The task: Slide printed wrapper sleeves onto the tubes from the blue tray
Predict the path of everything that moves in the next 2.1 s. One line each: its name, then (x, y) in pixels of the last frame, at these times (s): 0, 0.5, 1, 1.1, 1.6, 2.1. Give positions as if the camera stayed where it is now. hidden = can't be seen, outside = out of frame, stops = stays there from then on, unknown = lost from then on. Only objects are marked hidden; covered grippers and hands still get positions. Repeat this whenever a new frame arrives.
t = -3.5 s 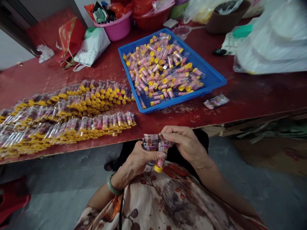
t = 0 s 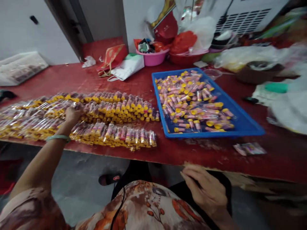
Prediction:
stack of printed wrapper sleeves: hidden (139, 148) (167, 152) (169, 152) (173, 155) (174, 155)
pink tube with yellow cap: hidden hidden (214, 135) (205, 157) (191, 170) (205, 175)

